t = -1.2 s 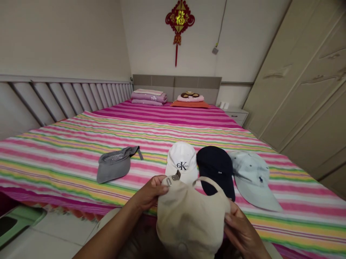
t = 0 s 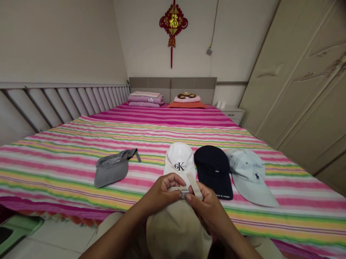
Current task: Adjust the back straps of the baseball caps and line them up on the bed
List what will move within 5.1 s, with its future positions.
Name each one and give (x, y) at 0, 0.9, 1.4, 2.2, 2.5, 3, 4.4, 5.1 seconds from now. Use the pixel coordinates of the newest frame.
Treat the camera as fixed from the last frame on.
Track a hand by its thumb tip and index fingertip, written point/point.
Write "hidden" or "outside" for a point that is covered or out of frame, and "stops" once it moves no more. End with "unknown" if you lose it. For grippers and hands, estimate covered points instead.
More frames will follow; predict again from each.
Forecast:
beige baseball cap: (176, 230) (175, 223) (176, 230) (179, 239) (180, 241) (179, 239) (178, 241) (178, 246)
left hand: (186, 193)/(184, 187) (177, 183)/(180, 180) (178, 187)/(181, 181) (181, 194)/(182, 184) (184, 196)/(184, 185) (181, 194)/(182, 186) (174, 201)/(176, 190) (181, 205)/(183, 196)
right hand: (185, 194)/(189, 194) (193, 187)/(195, 197) (191, 189)/(195, 200) (190, 192)/(195, 204) (189, 193)/(193, 205) (191, 192)/(194, 202) (187, 197)/(188, 206) (185, 196)/(190, 206)

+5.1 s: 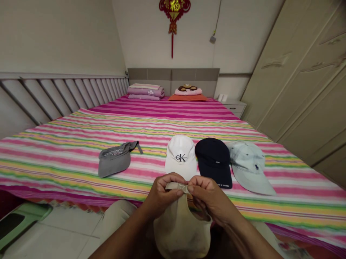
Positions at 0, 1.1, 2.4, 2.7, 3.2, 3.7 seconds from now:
beige baseball cap: (181, 227) (182, 229) (183, 230) (183, 227) (181, 221) (184, 210)
left hand: (184, 192)/(185, 184) (184, 196)/(186, 188) (185, 199)/(186, 190) (182, 185)/(185, 181) (180, 188)/(179, 191) (157, 167)/(170, 172)
right hand: (188, 184)/(193, 193) (189, 187)/(193, 193) (189, 189)/(192, 193) (190, 188)/(193, 192) (195, 181)/(188, 187) (213, 173)/(208, 174)

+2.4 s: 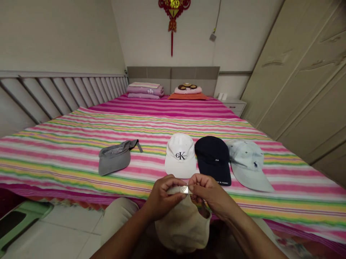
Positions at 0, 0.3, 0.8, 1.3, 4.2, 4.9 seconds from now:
beige baseball cap: (182, 224) (182, 222) (180, 217) (183, 206) (159, 179) (152, 146)
left hand: (185, 195)/(185, 186) (181, 182)/(184, 177) (179, 184)/(178, 188) (156, 163)/(169, 169) (138, 182)/(139, 171) (144, 149)/(143, 145)
right hand: (188, 186)/(191, 189) (189, 185)/(192, 188) (194, 178)/(187, 184) (212, 169)/(207, 171) (175, 187)/(175, 185) (191, 187)/(188, 186)

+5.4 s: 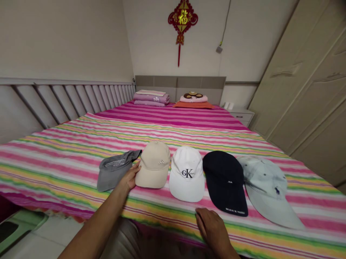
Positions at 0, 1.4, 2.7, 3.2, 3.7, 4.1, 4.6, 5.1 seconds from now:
gray baseball cap: (115, 170) (118, 176) (218, 252) outside outside outside outside outside
left hand: (143, 168)/(143, 160) (121, 212)/(118, 190) (173, 226)/(189, 226) (188, 214)/(189, 210) (207, 226)/(205, 221) (216, 230)/(212, 225) (219, 229)/(217, 219) (216, 225)/(212, 215)
right hand: (199, 215)/(195, 212) (197, 213)/(193, 216) (254, 218)/(246, 219) (265, 238)/(246, 228) (260, 222)/(247, 227) (238, 226)/(232, 228) (225, 222)/(224, 233) (233, 218)/(227, 230)

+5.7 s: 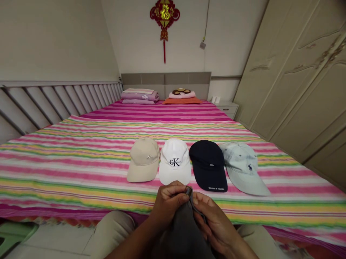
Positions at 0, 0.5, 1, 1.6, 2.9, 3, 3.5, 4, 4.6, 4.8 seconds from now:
gray baseball cap: (185, 232) (184, 233) (183, 235) (181, 241) (180, 242) (180, 242) (179, 240) (176, 238) (179, 237) (179, 238)
left hand: (190, 195)/(192, 194) (188, 197)/(187, 189) (187, 199)/(187, 189) (184, 201)/(186, 192) (180, 196)/(177, 204) (180, 198)/(175, 205) (185, 208)/(187, 209) (183, 206)/(183, 209) (185, 206)/(180, 209) (184, 204)/(180, 209)
right hand: (193, 194)/(194, 206) (191, 195)/(194, 207) (192, 192)/(194, 205) (191, 195)/(191, 207) (187, 210)/(185, 207) (187, 211)/(182, 205) (187, 203)/(190, 202) (190, 194)/(191, 198) (190, 197)/(195, 202) (188, 200)/(195, 204)

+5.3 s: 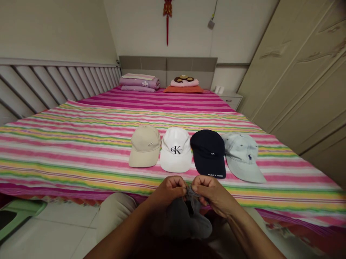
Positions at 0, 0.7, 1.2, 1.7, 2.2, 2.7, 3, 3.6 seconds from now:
left hand: (189, 191)/(185, 191) (192, 197)/(192, 198) (190, 193)/(190, 193) (190, 188)/(188, 189) (192, 190)/(191, 189) (191, 188)/(188, 192) (189, 187)/(187, 188) (191, 186)/(189, 188)
right hand: (191, 187)/(198, 191) (196, 194)/(200, 197) (197, 186)/(198, 187) (198, 187)/(195, 181) (190, 195)/(184, 196) (196, 189)/(192, 176) (192, 191)/(187, 181) (186, 194)/(182, 199)

